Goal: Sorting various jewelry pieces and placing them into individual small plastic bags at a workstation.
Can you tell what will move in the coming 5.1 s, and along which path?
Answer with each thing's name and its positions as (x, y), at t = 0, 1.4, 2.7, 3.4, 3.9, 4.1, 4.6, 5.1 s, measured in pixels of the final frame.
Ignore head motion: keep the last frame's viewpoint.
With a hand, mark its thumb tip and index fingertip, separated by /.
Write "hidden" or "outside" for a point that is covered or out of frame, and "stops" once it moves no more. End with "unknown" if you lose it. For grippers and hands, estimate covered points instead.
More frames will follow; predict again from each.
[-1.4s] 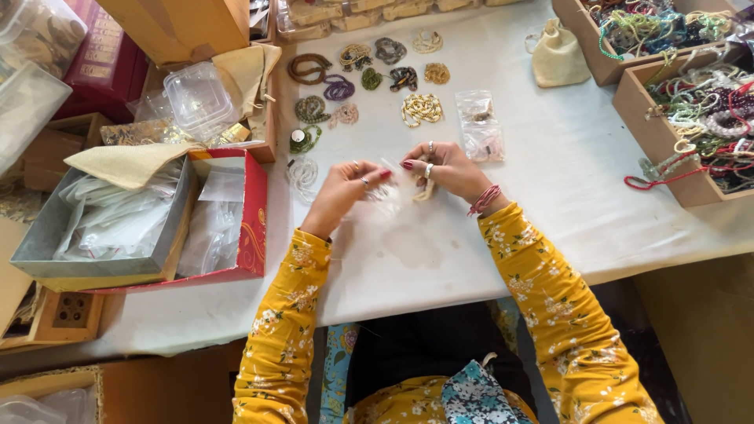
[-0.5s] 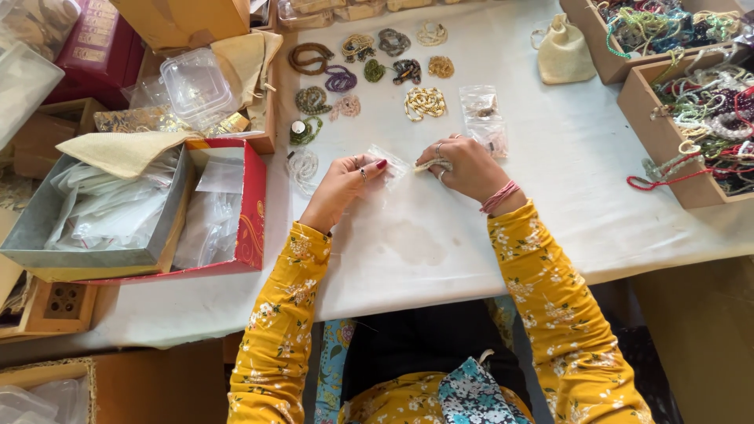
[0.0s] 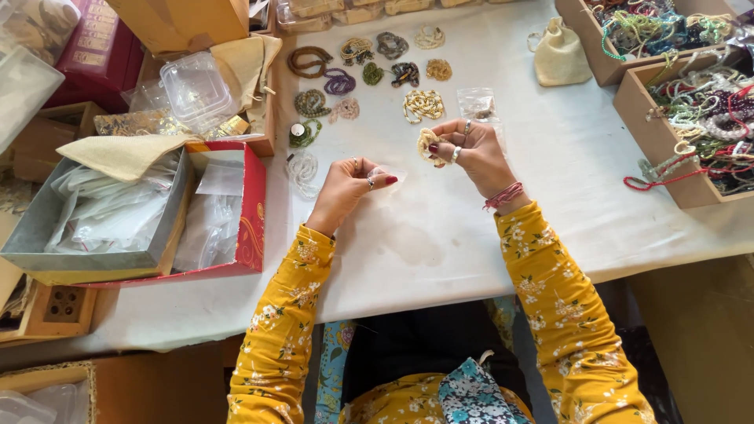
cream bead strand: (430, 146) (414, 169) (410, 174) (417, 174) (415, 179) (414, 178) (413, 184) (409, 182)
small clear zip bag: (384, 183) (387, 183) (388, 193) (400, 179) stops
left hand: (391, 178)/(384, 176) (394, 166)/(401, 174) (397, 175)/(395, 161) (415, 192)/(398, 139) (415, 194)/(403, 140) (414, 197)/(403, 139) (411, 196)/(400, 138) (410, 194)/(397, 136)
right hand: (435, 144)/(431, 135) (415, 168)/(414, 162) (411, 172)/(403, 154) (413, 165)/(407, 157) (416, 166)/(411, 146) (421, 164)/(412, 148) (415, 171)/(413, 155) (415, 174)/(404, 162)

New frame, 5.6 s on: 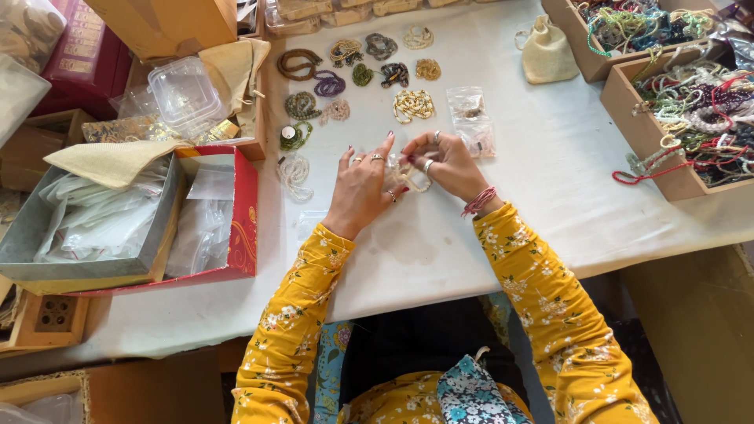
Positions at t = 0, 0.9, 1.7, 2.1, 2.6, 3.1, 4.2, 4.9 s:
left hand: (403, 190)/(390, 134) (400, 191)/(385, 134) (403, 194)/(392, 133) (405, 193)/(394, 133) (405, 194)/(395, 133) (408, 195)/(397, 132) (405, 182)/(384, 124) (393, 176)/(383, 132)

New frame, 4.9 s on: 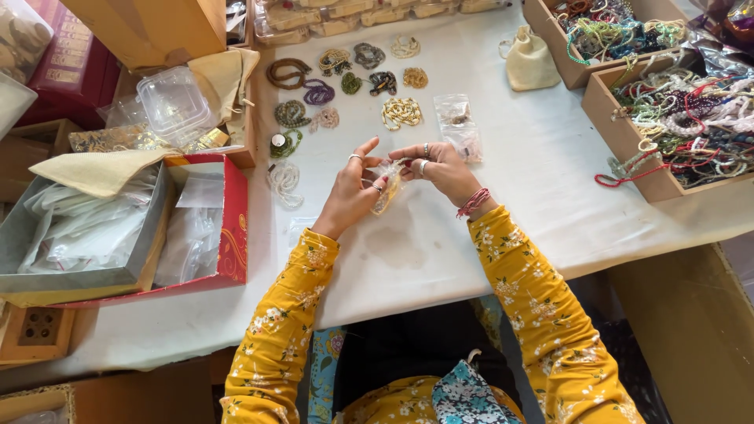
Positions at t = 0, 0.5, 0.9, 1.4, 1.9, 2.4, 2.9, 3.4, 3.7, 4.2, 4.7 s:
small clear zip bag: (388, 188) (386, 192) (388, 198) (374, 193) (374, 189) (385, 186) (384, 189) (378, 188) (376, 181) (382, 169) (383, 170)
left hand: (385, 181)/(375, 138) (373, 173)/(376, 150) (381, 173)/(375, 150) (374, 166)/(361, 150) (370, 160)/(359, 146) (378, 160)/(386, 165) (379, 164)/(385, 168) (374, 161)/(382, 165) (372, 160)/(380, 161) (383, 165)/(386, 161) (385, 165)/(386, 160)
right hand: (413, 167)/(394, 158) (403, 168)/(399, 165) (399, 173)/(403, 169) (395, 180)/(396, 178) (391, 183)/(392, 178) (396, 170)/(393, 164) (391, 184)/(391, 175) (388, 191)/(386, 173) (384, 195)/(385, 175) (398, 166)/(391, 158) (399, 167)/(397, 157)

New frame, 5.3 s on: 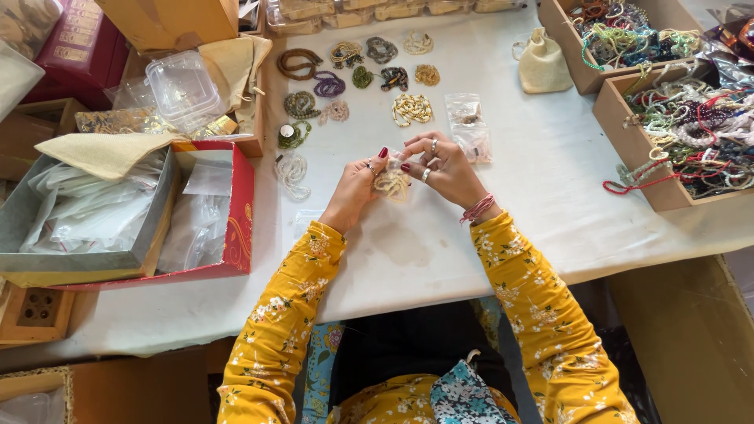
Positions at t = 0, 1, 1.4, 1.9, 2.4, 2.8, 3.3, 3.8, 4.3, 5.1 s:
cream bead strand: (392, 183) (393, 183) (392, 177) (463, 123) (505, 140) stops
small clear zip bag: (392, 178) (394, 179) (393, 172) (463, 119) (503, 135) stops
small clear zip bag: (304, 220) (304, 220) (304, 220) (304, 220) (304, 220) (304, 220) (304, 220) (304, 220) (359, 197) (396, 190)
left hand: (382, 155)/(398, 164) (390, 161)/(399, 159) (384, 151)/(396, 154) (362, 139)/(385, 142) (335, 124)/(357, 126) (289, 115)/(293, 111) (308, 162)/(277, 153) (322, 141)/(296, 134) (361, 161)/(345, 155) (386, 173)/(382, 160)
right hand: (405, 167)/(403, 156) (411, 158)/(415, 143) (407, 161)/(406, 160) (490, 106)/(483, 106) (515, 114)/(518, 115) (515, 117)/(522, 107) (454, 125)/(456, 114) (368, 211)/(358, 178) (375, 202)/(369, 190) (402, 169)/(401, 153)

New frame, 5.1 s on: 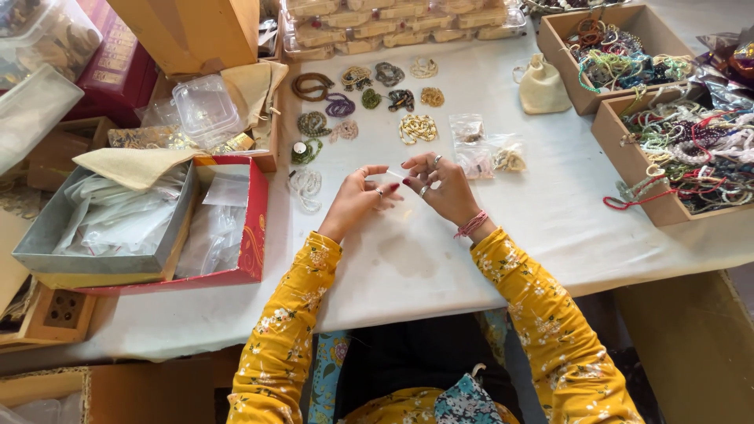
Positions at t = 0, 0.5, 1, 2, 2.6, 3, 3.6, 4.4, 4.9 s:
small clear zip bag: (397, 194) (391, 199) (391, 199) (387, 192) (361, 193) (324, 163) (327, 150) (342, 178) (364, 167)
small green bead strand: (371, 99) (371, 99) (371, 99) (371, 99) (371, 99) (371, 99) (369, 119) (399, 163) (390, 163)
left hand: (392, 186)/(388, 174) (392, 185)/(393, 182) (393, 185)/(393, 181) (414, 209)/(403, 159) (411, 202)/(403, 168) (396, 182)/(373, 160) (391, 185)/(371, 162) (395, 191)/(373, 159) (405, 190)/(382, 156)
right hand: (407, 183)/(407, 167) (403, 189)/(410, 170) (400, 202)/(409, 192) (413, 192)/(398, 193) (413, 188)/(405, 180) (382, 124)/(372, 118) (385, 132)/(370, 119) (417, 155)/(411, 147) (401, 158)/(397, 146)

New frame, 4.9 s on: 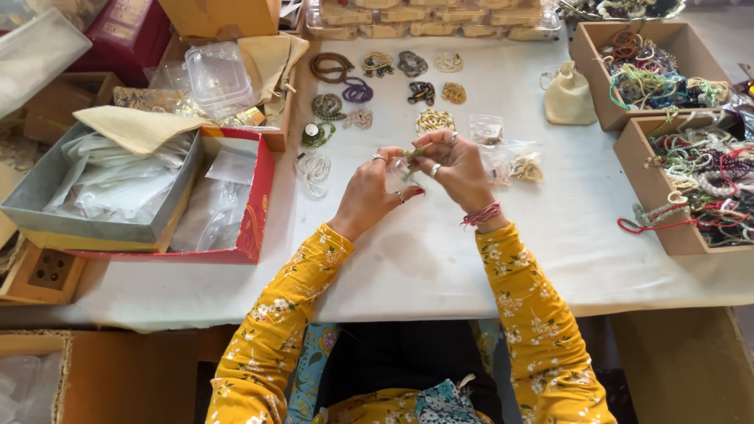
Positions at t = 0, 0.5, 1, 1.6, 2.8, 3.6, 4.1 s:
small clear zip bag: (402, 173) (395, 173) (385, 168) (397, 173) (399, 171) (396, 174) (413, 171)
small green bead strand: (409, 161) (399, 178) (402, 179) (396, 177) (400, 173) (396, 181) (414, 176)
left hand: (421, 192)/(401, 154) (415, 185)/(396, 151) (399, 179)/(382, 146) (409, 191)/(397, 148) (416, 187)/(397, 141) (416, 190)/(398, 139) (400, 166)/(407, 162)
right hand: (421, 158)/(418, 145) (409, 173)/(403, 168) (416, 190)/(399, 159) (419, 166)/(413, 159) (426, 157)/(418, 144) (406, 177)/(403, 170) (426, 153)/(426, 143)

